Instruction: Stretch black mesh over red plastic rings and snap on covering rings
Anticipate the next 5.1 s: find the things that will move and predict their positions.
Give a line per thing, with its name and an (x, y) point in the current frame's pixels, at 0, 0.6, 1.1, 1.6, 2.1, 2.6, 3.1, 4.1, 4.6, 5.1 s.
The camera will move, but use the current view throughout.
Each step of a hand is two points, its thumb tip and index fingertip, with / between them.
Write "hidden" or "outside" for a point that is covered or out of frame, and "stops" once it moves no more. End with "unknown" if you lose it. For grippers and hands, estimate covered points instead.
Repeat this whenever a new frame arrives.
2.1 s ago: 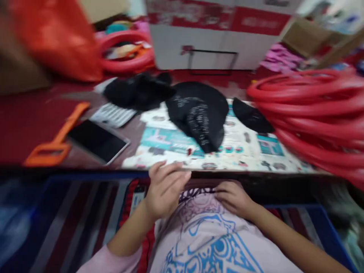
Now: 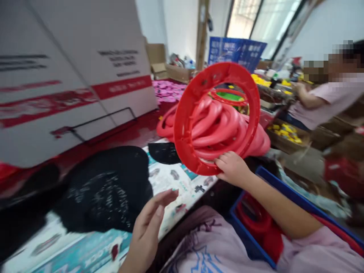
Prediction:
red plastic ring with inner pegs: (217, 119) (146, 133) (118, 164) outside outside (23, 231) (35, 230) (46, 220) (82, 230) (70, 237)
right hand: (216, 168)/(213, 163) (177, 156)/(176, 158) (163, 135)/(159, 146) (138, 165)/(131, 139) (127, 181)/(129, 177) (140, 181)/(152, 183) (140, 189)/(146, 188) (145, 178)/(145, 182) (143, 183)/(148, 184) (141, 184)/(147, 179)

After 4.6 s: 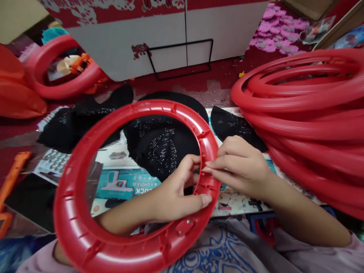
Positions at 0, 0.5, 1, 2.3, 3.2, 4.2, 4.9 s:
red plastic ring with inner pegs: (138, 187) (128, 182) (100, 162) (99, 151) (98, 164) (102, 174) (117, 176)
left hand: (211, 195)/(211, 170) (203, 176)/(204, 148) (200, 183)/(205, 157) (203, 198)/(206, 152) (205, 191)/(211, 158) (204, 191)/(209, 157) (211, 189)/(211, 165)
right hand: (207, 168)/(211, 170) (201, 162)/(207, 156) (205, 165)/(203, 166) (208, 165)/(206, 166) (212, 162)/(208, 164) (211, 164)/(207, 166) (212, 171)/(210, 173)

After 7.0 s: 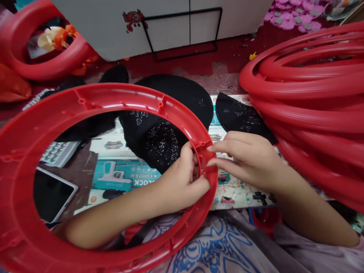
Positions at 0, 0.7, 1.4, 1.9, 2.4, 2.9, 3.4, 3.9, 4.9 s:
red plastic ring with inner pegs: (105, 178) (117, 178) (115, 180) (120, 182) (114, 180) (119, 179) (116, 178) (117, 179) (117, 181)
left hand: (208, 178)/(207, 148) (220, 181)/(216, 166) (213, 202)/(211, 184) (221, 177)/(219, 167) (215, 185)/(216, 164) (222, 196)/(219, 170) (211, 179)/(211, 164) (214, 197)/(214, 178) (212, 188)/(210, 174)
right hand: (211, 160)/(209, 153) (215, 164)/(212, 167) (214, 167)/(212, 171) (213, 164)/(215, 168) (220, 155)/(218, 159) (215, 160)/(212, 161) (213, 160)/(212, 158) (218, 164)/(214, 165) (217, 164)/(218, 165)

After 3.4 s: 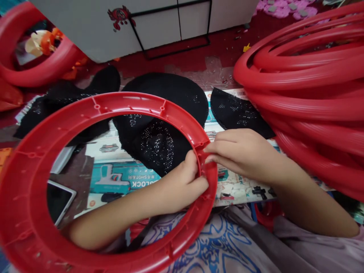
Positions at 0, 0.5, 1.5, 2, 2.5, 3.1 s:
red plastic ring with inner pegs: (109, 182) (110, 183) (109, 185) (112, 184) (117, 188) (125, 184)
left hand: (208, 177)/(208, 162) (211, 195)/(212, 176) (209, 186)/(207, 172) (211, 200)/(209, 180) (216, 206)/(213, 187) (226, 200)/(226, 172)
right hand: (208, 158)/(208, 156) (212, 162)/(210, 163) (212, 162)/(214, 163) (214, 165)/(209, 172) (212, 172)/(225, 175) (215, 162)/(240, 166)

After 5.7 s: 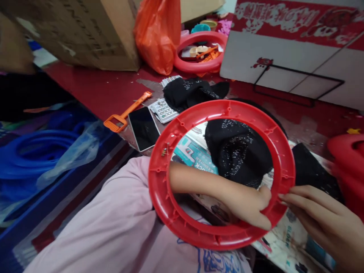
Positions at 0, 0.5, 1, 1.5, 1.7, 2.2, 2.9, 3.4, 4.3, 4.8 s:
red plastic ring with inner pegs: (222, 174) (203, 165) (207, 166) (202, 163) (206, 160) (213, 162) (212, 156) (218, 162) (219, 159) (210, 163)
left hand: (276, 233)/(266, 196) (273, 223)/(267, 205) (293, 230)/(289, 206) (272, 213)/(271, 192) (271, 221)/(270, 202) (288, 225)/(282, 204) (268, 214)/(273, 200) (304, 233)/(287, 208) (280, 227)/(272, 212) (276, 210)/(272, 189)
right hand: (296, 206)/(278, 199) (298, 201)/(287, 196) (297, 195)/(288, 194) (291, 200)/(289, 198) (294, 211)/(287, 210) (289, 198)/(285, 199) (303, 203)/(288, 200) (291, 198)/(285, 200) (296, 197)/(285, 198) (279, 196)/(272, 198)

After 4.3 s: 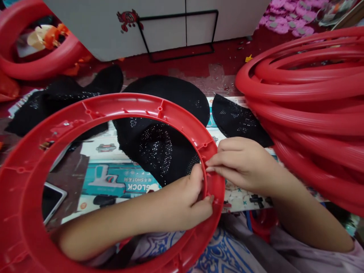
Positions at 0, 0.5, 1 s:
red plastic ring with inner pegs: (109, 190) (110, 197) (108, 190)
left hand: (215, 198)/(212, 183) (211, 181)/(207, 160) (210, 201)/(213, 178)

